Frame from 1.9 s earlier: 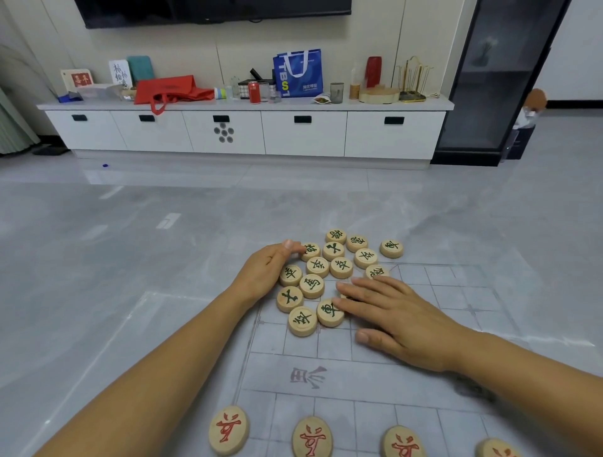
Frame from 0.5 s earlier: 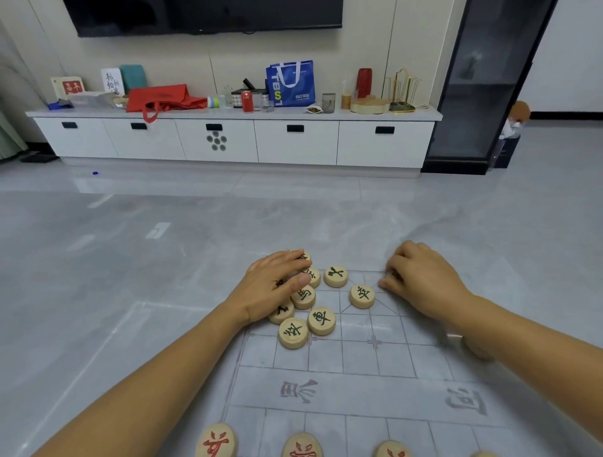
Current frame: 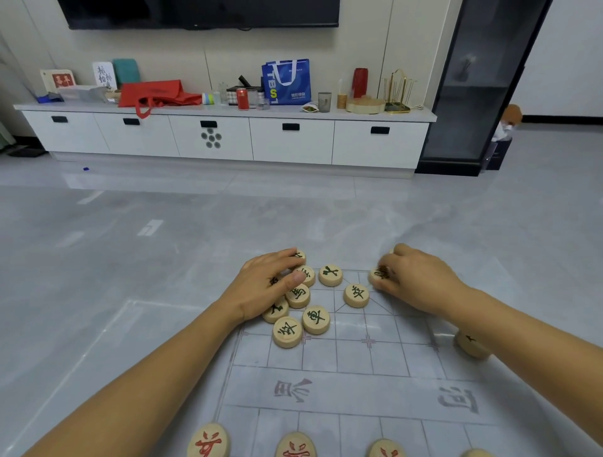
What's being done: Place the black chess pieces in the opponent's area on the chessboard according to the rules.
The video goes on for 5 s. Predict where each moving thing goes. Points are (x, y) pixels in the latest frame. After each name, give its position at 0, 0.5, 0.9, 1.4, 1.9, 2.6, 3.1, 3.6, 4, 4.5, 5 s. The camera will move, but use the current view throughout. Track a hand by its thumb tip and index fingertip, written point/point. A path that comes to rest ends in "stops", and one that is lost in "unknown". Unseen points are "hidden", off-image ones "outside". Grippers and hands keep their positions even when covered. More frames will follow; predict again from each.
black general chess piece: (379, 276) (358, 270) stops
black advisor chess piece: (330, 274) (330, 274) (337, 272) (312, 279) (308, 278) (232, 280) (332, 270) (335, 267) (322, 264) (330, 268) (332, 267)
black advisor chess piece: (275, 310) (275, 310) (275, 310) (275, 310) (275, 310) (351, 291) (396, 280) (387, 270) stops
black soldier chess piece: (356, 295) (356, 295) (356, 295) (325, 300) (330, 304) (346, 313) stops
left hand: (304, 272)/(307, 255) (300, 267)/(306, 255) (339, 299)/(349, 267) (313, 296)/(323, 259) (297, 273)/(303, 254) (242, 287)/(242, 250) (334, 277)/(336, 244) (329, 276)/(335, 254) (334, 274)/(315, 252) (335, 278)/(321, 257) (334, 274)/(335, 253)
right hand: (371, 273)/(377, 260) (353, 276)/(352, 256) (352, 277)/(355, 256) (360, 273)/(359, 253) (323, 309)/(321, 284) (244, 308)/(263, 283) (376, 280)/(389, 258) (379, 273)/(385, 250) (384, 274)/(383, 249) (381, 272)/(385, 256) (380, 271)/(385, 254)

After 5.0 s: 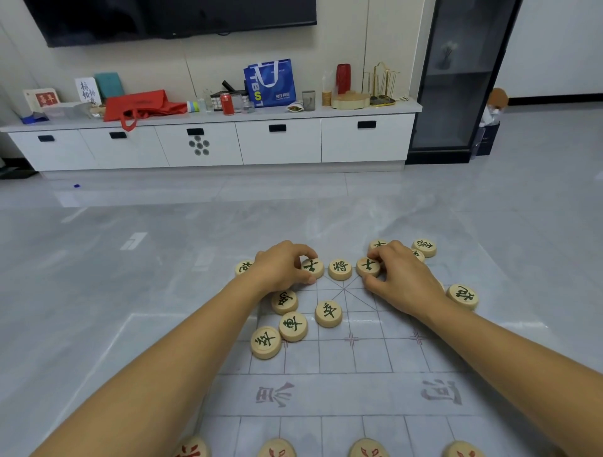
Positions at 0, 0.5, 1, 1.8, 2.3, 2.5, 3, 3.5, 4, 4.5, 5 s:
black elephant chess piece: (424, 247) (424, 247) hidden hidden (423, 292) (408, 298) (408, 298) (406, 298) (446, 290) stops
black elephant chess piece: (416, 255) (416, 255) hidden hidden (430, 314) (426, 320) (426, 320) (426, 320) (426, 320) (426, 321) (292, 266)
black horse chess piece: (284, 301) (284, 301) (284, 301) (284, 301) (322, 305) (335, 301) stops
black horse chess piece: (459, 333) (459, 333) (459, 333) (454, 356) (442, 376) (444, 387) stops
black chariot chess piece: (293, 326) (293, 326) (293, 326) (293, 326) (331, 350) (347, 355) stops
black chariot chess piece: (379, 246) (379, 246) (379, 246) (389, 274) (395, 289) (379, 291) stops
black cannon chess piece: (244, 269) (244, 269) hidden hidden (300, 313) (311, 313) stops
black cannon chess piece: (462, 296) (462, 296) (471, 316) (488, 355) (469, 357) stops
black soldier chess piece: (423, 290) (423, 290) (423, 290) (435, 325) (430, 341) (431, 349) stops
black soldier chess piece: (328, 313) (328, 313) (328, 313) (328, 313) (348, 315) (358, 317) stops
black soldier chess piece: (266, 342) (266, 342) (266, 342) (266, 342) (278, 369) (279, 374) stops
black soldier chess piece: hidden hidden (255, 290) (269, 309) (302, 337) (317, 340) stops
left hand: (318, 274)/(318, 253) (316, 275)/(316, 257) (261, 265)/(277, 261) (273, 283)/(288, 271) (304, 294)/(320, 281) (302, 279)/(318, 276) (251, 287)/(262, 281) (306, 305)/(308, 294) (288, 291)/(289, 289) (440, 313)/(422, 285) (303, 268)/(293, 255)
right hand: (363, 268)/(368, 250) (364, 266)/(369, 249) (413, 237)/(406, 231) (410, 284)/(393, 267) (434, 296)/(409, 273) (447, 281)/(423, 262) (447, 285)/(436, 281) (399, 293)/(420, 283) (443, 294)/(439, 274) stops

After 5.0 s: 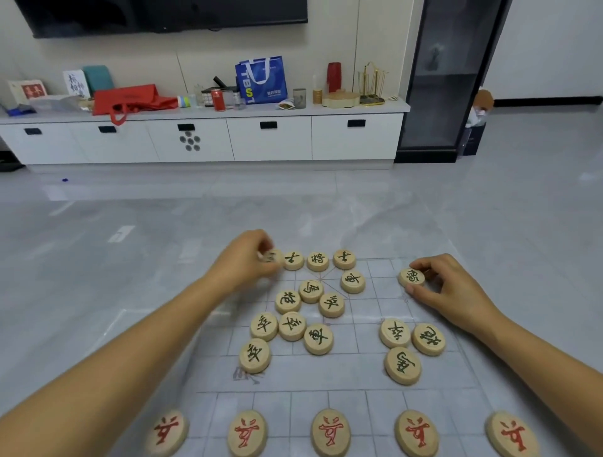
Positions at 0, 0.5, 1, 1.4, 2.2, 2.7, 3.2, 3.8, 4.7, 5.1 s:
black elephant chess piece: (412, 277) (410, 277) (404, 271) (386, 255) (384, 255) (374, 256) (370, 256) stops
left hand: (281, 259)/(273, 247) (266, 265)/(260, 242) (267, 262)/(262, 245) (264, 265)/(261, 243) (267, 263)/(265, 245) (271, 262)/(267, 249) (270, 263)/(266, 248) (271, 263)/(266, 248) (236, 228)/(245, 248) (234, 338)/(235, 319)
right hand: (407, 285)/(409, 264) (405, 285)/(406, 264) (398, 276)/(399, 256) (381, 261)/(383, 241) (379, 262)/(383, 244) (373, 262)/(374, 246) (368, 263)/(370, 247) (368, 263)/(368, 247) (393, 253)/(381, 259) (412, 372)/(389, 339)

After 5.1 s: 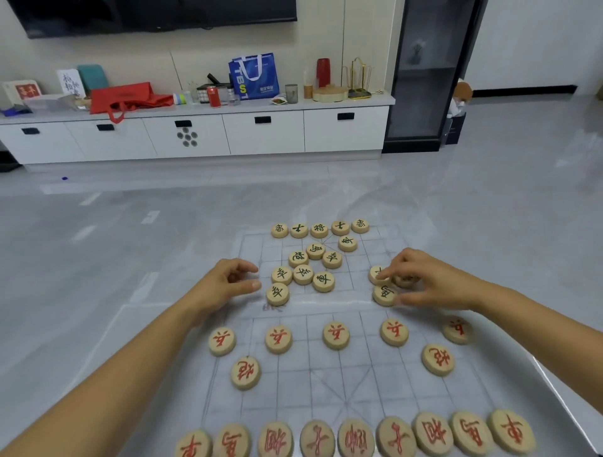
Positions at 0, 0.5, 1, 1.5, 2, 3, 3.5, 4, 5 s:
black horse chess piece: (315, 251) (315, 251) (315, 251) (315, 251) (292, 226) (258, 233) stops
black horse chess piece: (384, 294) (385, 295) (385, 294) (384, 294) (385, 244) (386, 232) (380, 226) stops
left hand: (261, 283)/(260, 271) (286, 303)/(271, 285) (292, 299)/(272, 284) (296, 252)/(289, 242) (300, 226)/(294, 217) (262, 235)/(253, 226) (261, 232)/(250, 226) (262, 231)/(252, 225) (260, 230)/(255, 220)
right hand: (392, 298)/(376, 278) (381, 299)/(366, 279) (379, 296)/(365, 280) (380, 297)/(364, 282) (381, 246)/(376, 233) (381, 232)/(385, 224) (372, 226)/(380, 218) (373, 224)/(382, 217) (376, 223)/(382, 217)

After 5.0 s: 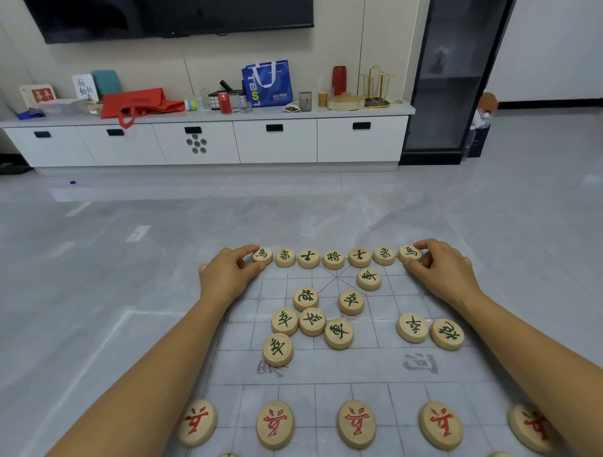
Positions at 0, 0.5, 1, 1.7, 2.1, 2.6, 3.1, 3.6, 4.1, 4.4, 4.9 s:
left hand: (262, 256)/(257, 243) (262, 256)/(258, 243) (265, 260)/(247, 240) (273, 265)/(243, 241) (260, 259)/(232, 238) (240, 329)/(235, 298) (249, 373)/(238, 326) (294, 367)/(260, 316) (293, 368)/(262, 326) stops
right hand: (405, 253)/(411, 245) (405, 254)/(412, 246) (403, 253)/(412, 246) (414, 248)/(419, 239) (430, 249)/(424, 247) (455, 316)/(442, 309) (448, 350)/(436, 317) (444, 353)/(437, 316) (420, 339)/(401, 300) (421, 341)/(403, 302) (334, 344)/(335, 313)

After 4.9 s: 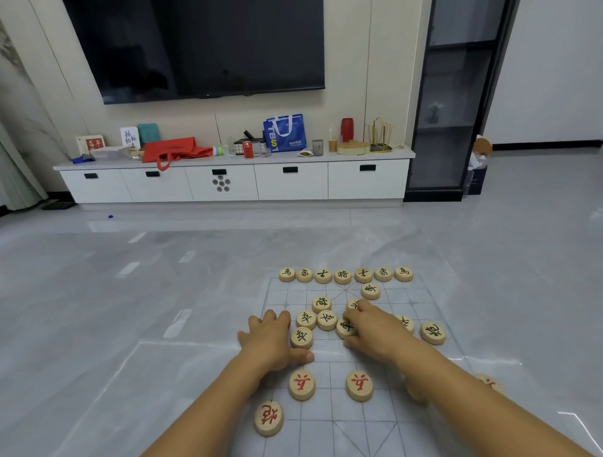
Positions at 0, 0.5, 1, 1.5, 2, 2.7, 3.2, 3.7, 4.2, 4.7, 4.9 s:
black chariot chess piece: (346, 327) (439, 306) (438, 302) (437, 294) (431, 278) (426, 272) stops
black chariot chess piece: (370, 291) (370, 291) (374, 289) (269, 287) (272, 283) (268, 274) stops
left hand: (313, 353)/(289, 322) (305, 316)/(290, 308) (382, 290)/(363, 275) (277, 283)/(276, 280) (276, 288)/(270, 279) (270, 276)/(261, 264) (271, 276)/(265, 270) (272, 275)/(265, 270) (273, 277)/(260, 266) (275, 273)/(258, 266) (275, 270)/(258, 267)
right hand: (343, 334)/(344, 313) (426, 309)/(444, 307) (427, 301)/(433, 290) (424, 289)/(437, 288) (419, 273)/(431, 270) (421, 269)/(430, 265) (424, 270)/(431, 265) (423, 269)/(430, 265) (423, 272)/(433, 261) (429, 268)/(442, 261) (431, 270)/(441, 263)

